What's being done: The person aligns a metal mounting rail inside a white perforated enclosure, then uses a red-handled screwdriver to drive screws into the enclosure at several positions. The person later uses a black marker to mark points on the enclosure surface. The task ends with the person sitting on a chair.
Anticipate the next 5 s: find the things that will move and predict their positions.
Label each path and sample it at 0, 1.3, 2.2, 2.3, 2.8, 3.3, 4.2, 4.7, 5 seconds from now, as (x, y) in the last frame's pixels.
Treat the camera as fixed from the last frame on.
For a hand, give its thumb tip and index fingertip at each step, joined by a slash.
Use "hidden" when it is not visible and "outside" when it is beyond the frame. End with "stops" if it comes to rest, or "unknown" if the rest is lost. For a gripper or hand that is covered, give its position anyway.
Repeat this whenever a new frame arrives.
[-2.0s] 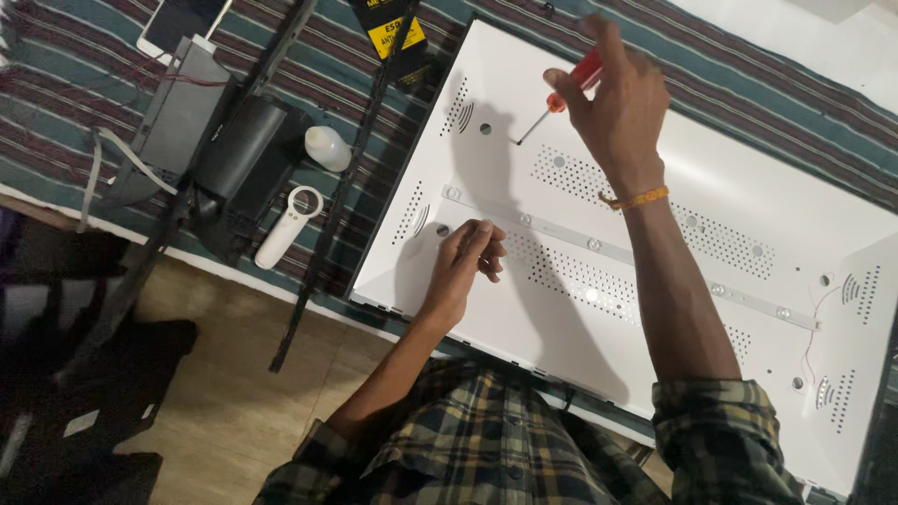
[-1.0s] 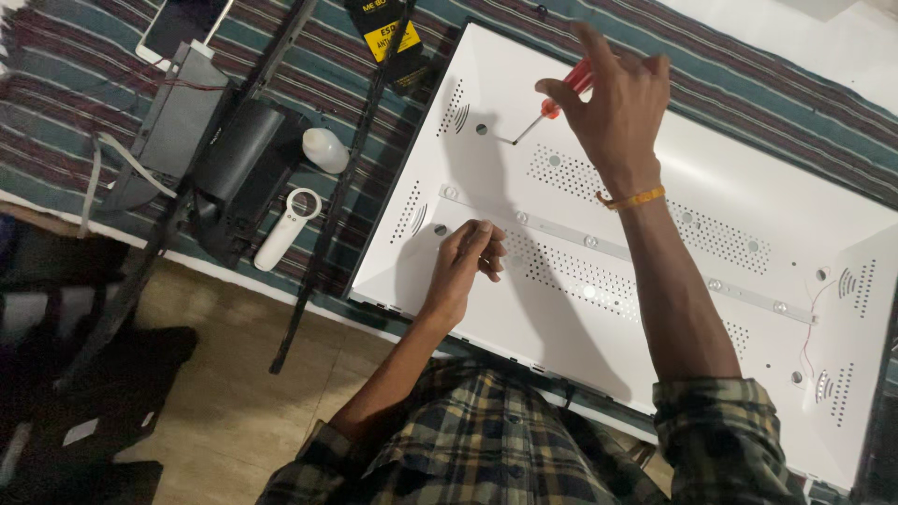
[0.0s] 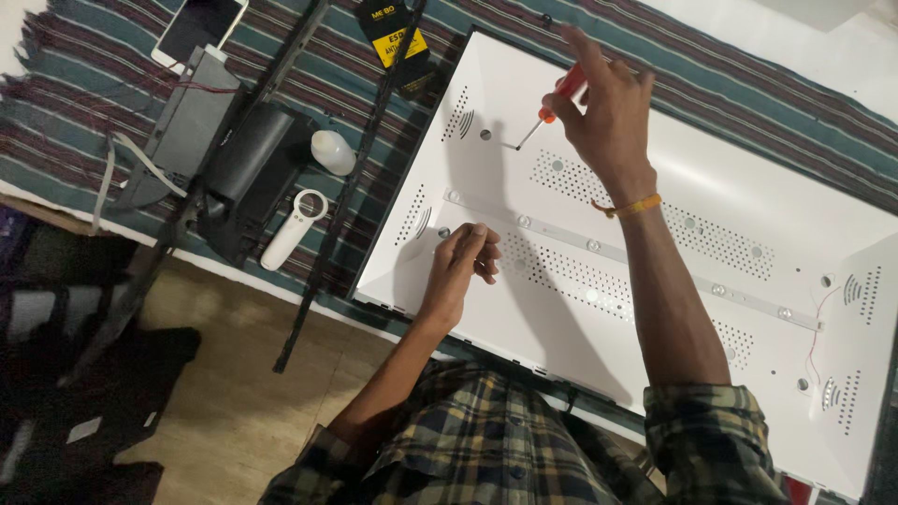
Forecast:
red-handled screwdriver: (554, 107) (528, 206) (370, 198) hidden hidden hidden hidden (372, 215) (372, 215)
metal mounting rail with LED lenses: (627, 258) (627, 258) (616, 259) (611, 259) (602, 290) (595, 298) (611, 299) (621, 309) (618, 309)
left hand: (479, 227)/(495, 244) (493, 246)/(492, 234) (360, 217)/(342, 201) (400, 217)/(387, 193) (485, 249)/(498, 231) (479, 251)/(490, 238) (392, 186)/(398, 172) (427, 236)/(435, 210) (436, 229)/(444, 216)
right hand: (541, 99)/(561, 35) (535, 193)/(572, 132) (645, 287)/(651, 263) (639, 285)/(647, 263) (619, 301)/(620, 288) (610, 311)/(607, 295) (618, 312)/(624, 301) (632, 320)/(632, 311) (629, 319)/(631, 311)

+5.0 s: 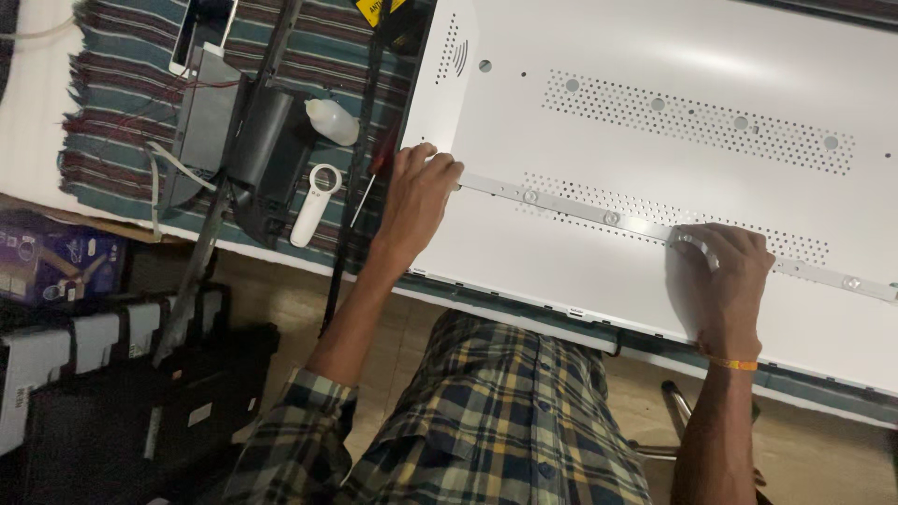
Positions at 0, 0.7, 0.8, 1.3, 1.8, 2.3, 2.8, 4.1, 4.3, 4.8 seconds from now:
metal mounting rail with LED lenses: (662, 233) (654, 229) (652, 231) (645, 232) (641, 231) (645, 233) (662, 236) (666, 238) stops
left hand: (452, 182)/(459, 167) (446, 195)/(451, 179) (443, 195)/(448, 178) (435, 197)/(436, 181) (437, 195)/(440, 177) (612, 286)/(631, 240) (623, 282)/(623, 245) (623, 275)/(620, 244) (623, 276)/(622, 247) (630, 278)/(635, 251)
right hand: (683, 246)/(684, 236) (681, 247)/(691, 227) (688, 255)/(710, 229) (705, 263)/(745, 251) (743, 281)/(766, 244) (721, 278)/(751, 245) (856, 313)/(883, 286) (819, 287)/(834, 274) (816, 287)/(833, 274) (811, 292)/(830, 273)

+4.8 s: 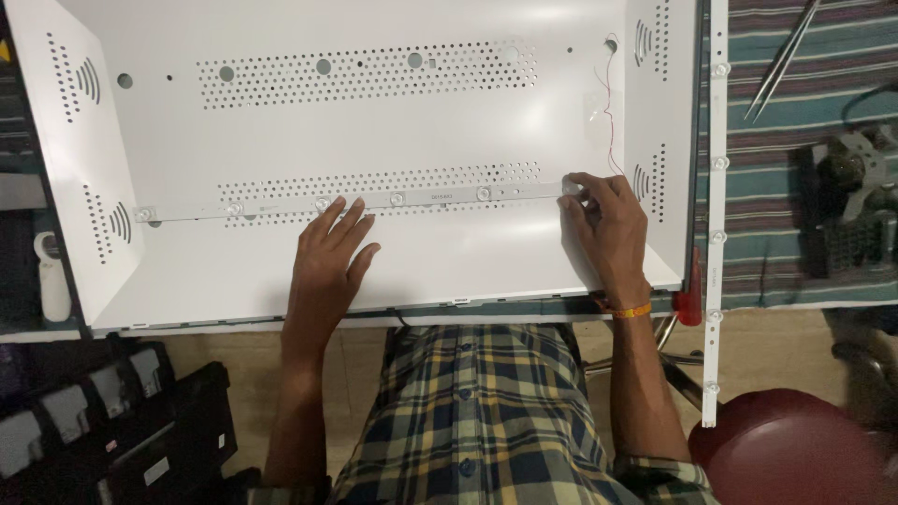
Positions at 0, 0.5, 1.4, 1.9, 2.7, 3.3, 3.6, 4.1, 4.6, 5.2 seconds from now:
metal mounting rail with LED lenses: (373, 202) (383, 196) (380, 198) (381, 198) (382, 218) (386, 217) (387, 219) (385, 204) stops
left hand: (378, 247)/(372, 220) (383, 242)/(375, 217) (384, 241)/(374, 216) (384, 242)/(373, 220) (358, 233)/(347, 207) (342, 237)/(331, 216) (343, 238)/(331, 216) (339, 215)/(331, 198) (341, 213)/(333, 196) (349, 214)/(336, 192)

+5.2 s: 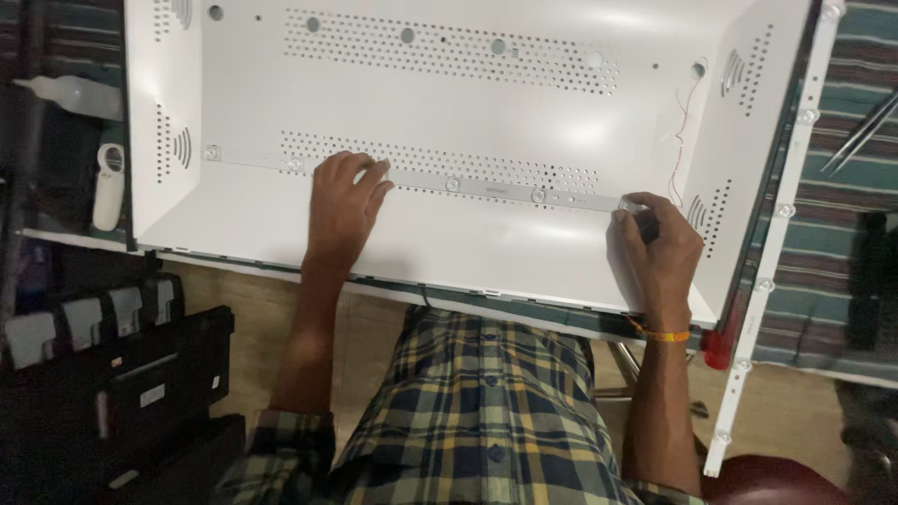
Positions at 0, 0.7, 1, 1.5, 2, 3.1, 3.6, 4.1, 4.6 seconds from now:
metal mounting rail with LED lenses: (431, 181) (438, 170) (440, 176) (432, 185) (422, 185) (436, 183) (454, 179) stops
left hand: (394, 188)/(386, 163) (398, 190)/(363, 149) (399, 195)/(351, 159) (379, 202)/(335, 168) (375, 204)/(330, 169) (387, 201)/(345, 163) (392, 194)/(348, 159) stops
right hand: (623, 215)/(635, 200) (632, 206)/(639, 199) (629, 209)/(637, 194) (579, 246)/(631, 203) (568, 242)/(606, 215) (579, 240)/(608, 215) (588, 231)/(615, 214) (597, 235)/(619, 216) (598, 235)/(622, 215)

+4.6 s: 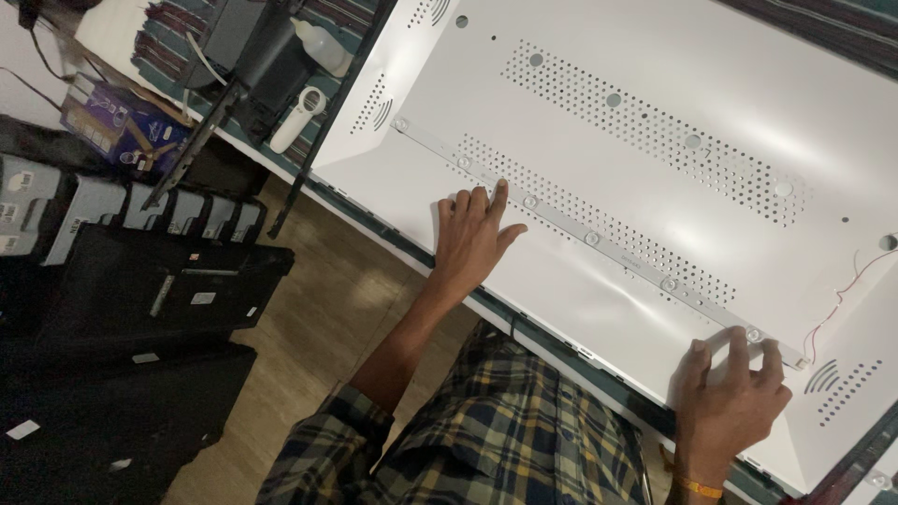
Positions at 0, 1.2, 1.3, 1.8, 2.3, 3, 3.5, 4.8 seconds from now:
metal mounting rail with LED lenses: (585, 236) (576, 235) (560, 229) (565, 231) (568, 232) (571, 233) (570, 232) (575, 244)
left hand: (524, 232)/(503, 185) (521, 228)/(500, 183) (511, 229)/(494, 187) (515, 233)/(509, 191) (536, 259)/(540, 212) (534, 254)/(539, 213) (533, 256)/(539, 213) (554, 257)/(561, 206)
right hand: (698, 351)/(734, 344) (692, 343)/(726, 332) (690, 345)/(726, 336) (686, 349)/(727, 337) (692, 349)/(732, 336) (691, 348)/(739, 336) (670, 341)/(706, 319) (496, 354)/(513, 343)

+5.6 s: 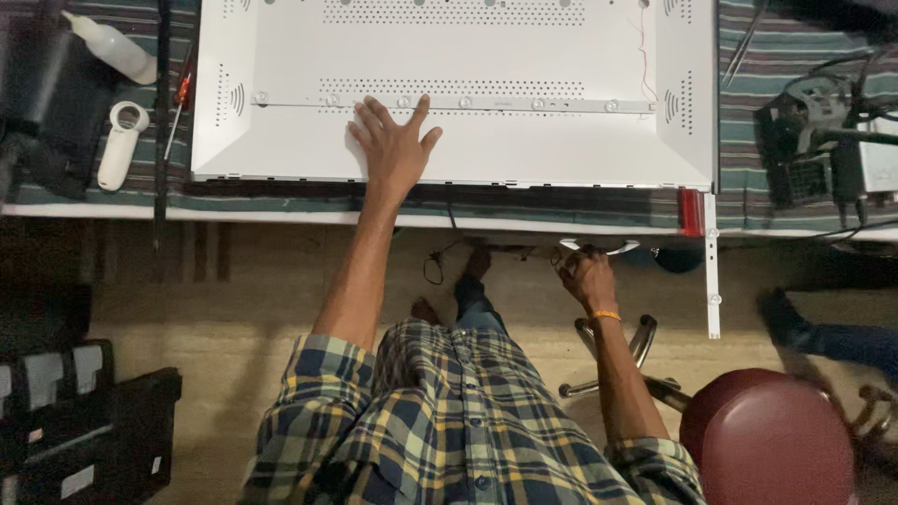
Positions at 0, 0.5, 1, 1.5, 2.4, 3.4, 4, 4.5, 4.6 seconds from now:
wooden drawer with grey front: (596, 245) (597, 269) (583, 295) (583, 295) (583, 295) hidden hidden hidden hidden
black marker: hidden hidden hidden hidden (775, 172) (786, 173) (685, 143) (605, 119) (604, 117)
blue marker cap: hidden hidden hidden hidden (785, 129) (799, 106) (736, 89) stops
left hand: (457, 113)/(437, 72) (449, 123)/(430, 89) (450, 124)/(431, 89) (454, 122)/(436, 85) (442, 130)/(426, 99) (436, 142)/(416, 114) (442, 141)/(426, 102) stops
right hand: (546, 253)/(557, 244) (566, 296)/(574, 288) (631, 269)/(634, 262) (632, 240)/(633, 233) (765, 162)/(771, 144) (771, 175)/(770, 170) (781, 160)/(778, 158) (589, 119)/(593, 100) (589, 119)/(589, 97)

